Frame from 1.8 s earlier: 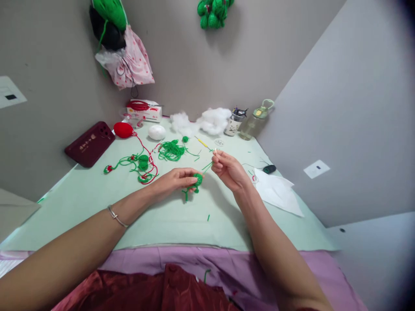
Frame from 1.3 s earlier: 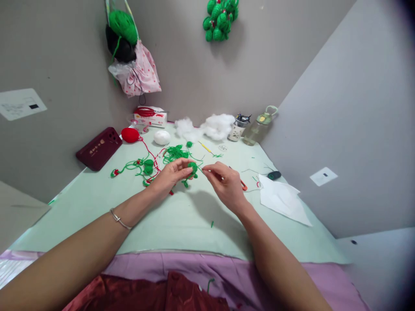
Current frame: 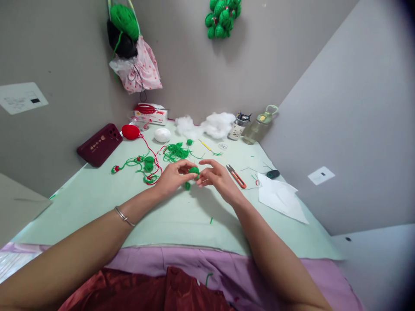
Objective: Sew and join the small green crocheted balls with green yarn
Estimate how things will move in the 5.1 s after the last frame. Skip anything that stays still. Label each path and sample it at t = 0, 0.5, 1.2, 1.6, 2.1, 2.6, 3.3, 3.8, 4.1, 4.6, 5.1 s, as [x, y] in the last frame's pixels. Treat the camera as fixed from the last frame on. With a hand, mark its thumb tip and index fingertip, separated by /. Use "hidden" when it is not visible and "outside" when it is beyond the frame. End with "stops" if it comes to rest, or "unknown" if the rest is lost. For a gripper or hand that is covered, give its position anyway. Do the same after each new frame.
green crocheted ball with loop: [194, 173] [200, 182] [198, 179] [195, 176] [194, 173] [191, 171] [191, 171] [201, 167] [199, 169] [194, 185] [194, 185]
orange thread snips: [237, 177] hidden hidden hidden [234, 166] [200, 168] [221, 165] [229, 175] stops
thin metal sewing needle: [205, 166] [211, 160] [215, 161] hidden hidden hidden hidden hidden hidden hidden [206, 162]
left hand: [198, 176]/[197, 171] [204, 184]/[203, 180] [201, 180]/[205, 176] [199, 176]/[204, 170] [196, 175]/[200, 163] [194, 174]/[199, 159] [195, 168]/[196, 163] [195, 165]/[196, 165] [193, 172]/[191, 177] [165, 164]/[163, 166] [168, 171]/[165, 173]
right hand: [201, 173]/[198, 167] [210, 160]/[211, 164] [214, 159]/[220, 164] [225, 157]/[225, 159] [237, 168]/[233, 170] [203, 170]/[203, 177] [214, 164]/[215, 160] [201, 171]/[199, 166] [203, 170]/[201, 170] [207, 174]/[205, 177] [208, 165]/[207, 164]

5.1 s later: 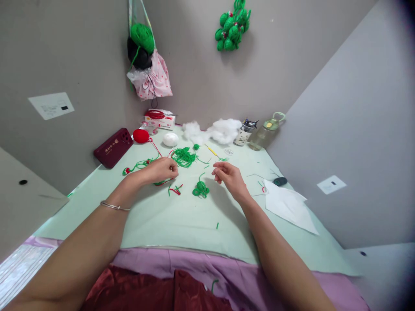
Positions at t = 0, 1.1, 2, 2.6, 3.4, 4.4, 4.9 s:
small red crocheted flower with green yarn tails: hidden [182, 177] hidden hidden [200, 188] hidden hidden
left hand: [176, 175]/[174, 177] [183, 176]/[181, 178] [182, 168]/[180, 169] [206, 177]/[204, 189] [209, 176]/[206, 187] [199, 179]/[211, 173] [199, 179]/[211, 168]
right hand: [215, 170]/[214, 169] [208, 171]/[207, 175] [219, 164]/[218, 167] [218, 165]/[218, 169] [213, 170]/[212, 170] [208, 172]/[205, 174] [208, 173]/[206, 177]

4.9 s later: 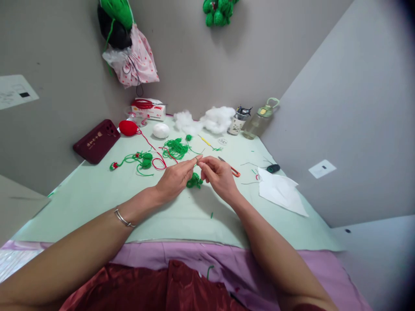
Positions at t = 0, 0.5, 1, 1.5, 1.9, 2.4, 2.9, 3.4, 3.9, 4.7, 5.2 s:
small red crocheted flower with green yarn tails: hidden hidden hidden hidden hidden [189, 175] [188, 174] [188, 174] [190, 172] [197, 170] [209, 169]
thin metal sewing needle: [198, 161] hidden hidden hidden hidden hidden hidden [194, 163] [196, 162] [210, 155] [221, 147]
left hand: [190, 170]/[203, 158] [188, 169]/[199, 159] [190, 169]/[197, 162] [189, 170]/[197, 161] [187, 171]/[199, 160] [189, 166]/[195, 166] [194, 163]/[192, 165] [188, 165]/[182, 165] [189, 159]/[187, 158] [195, 170]/[194, 167] [197, 177]/[195, 170]
right hand: [199, 163]/[197, 168] [197, 162]/[198, 170] [197, 163]/[199, 169] [197, 164]/[201, 170] [197, 164]/[201, 171] [196, 163]/[197, 170] [194, 167]/[195, 171] [198, 165]/[196, 169] [198, 164]/[197, 169] [213, 154]/[217, 156] [221, 148]/[221, 150]

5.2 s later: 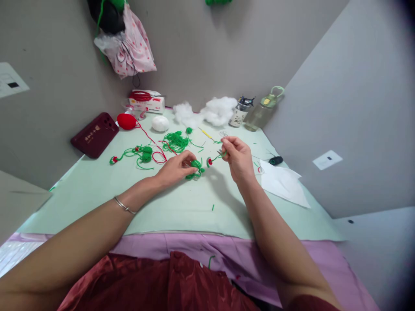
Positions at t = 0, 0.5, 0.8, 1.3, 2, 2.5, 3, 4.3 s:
green crocheted ball with loop: [195, 168] [193, 156] [193, 152] [187, 153] [182, 163] [188, 164] [190, 167] [192, 171]
small red crocheted flower with green yarn tails: [210, 162] [195, 173] [211, 175] [209, 175] [205, 172] [206, 171] stops
thin metal sewing needle: [222, 139] hidden hidden hidden [208, 151] hidden hidden [209, 149]
left hand: [198, 170]/[195, 163] [196, 155]/[194, 151] [192, 151]/[191, 148] [189, 155]/[191, 146] [193, 153]/[187, 154] [199, 160]/[201, 156] [198, 158]/[204, 153] [200, 163]/[200, 166]
right hand: [222, 139]/[223, 142] [202, 157]/[200, 152] [201, 160]/[198, 156] [204, 156]/[205, 158] [208, 152]/[209, 154] stops

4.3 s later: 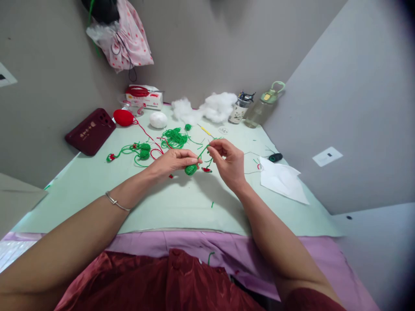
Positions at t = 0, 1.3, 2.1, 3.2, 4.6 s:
green crocheted ball with loop: [191, 168] [196, 168] [197, 166] [196, 168] [191, 177]
small red crocheted flower with green yarn tails: [207, 170] [203, 174] [202, 172] [195, 176] [192, 185]
thin metal sewing needle: [208, 145] hidden [203, 155] [201, 154] hidden
right hand: [209, 148]/[210, 150] [200, 155]/[203, 158] [204, 151]/[207, 152] [203, 152]/[206, 154] [203, 148]/[196, 147]

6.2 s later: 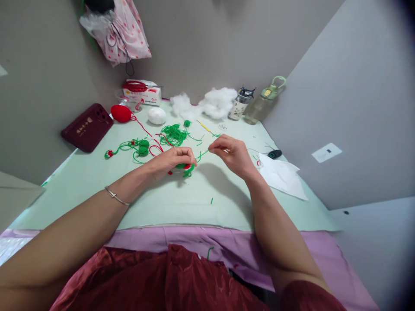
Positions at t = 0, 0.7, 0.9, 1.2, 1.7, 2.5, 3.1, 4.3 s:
green crocheted ball with loop: [185, 168] [187, 160] [189, 156] [187, 157] [186, 157] [188, 165] [189, 162] [190, 172]
small red crocheted flower with green yarn tails: [187, 167] [192, 157] [195, 157] [193, 149] [191, 144] [196, 153] [194, 147] [192, 163]
thin metal sewing needle: [209, 149] [215, 131] [215, 131] [213, 135] [203, 150] [200, 153] [197, 150] hidden
left hand: [197, 162]/[192, 165] [195, 151]/[197, 153] [198, 160]/[198, 152] [195, 149]/[193, 149] [194, 143]/[189, 148] [197, 151]/[193, 155] [195, 150]/[192, 150] [197, 159]/[188, 157]
right hand: [210, 150]/[209, 153] [219, 136]/[217, 140] [217, 136]/[217, 140] [214, 140]/[217, 144] [202, 151]/[206, 153] [199, 156]/[202, 159] [202, 149]/[201, 152] [193, 155]/[191, 161]

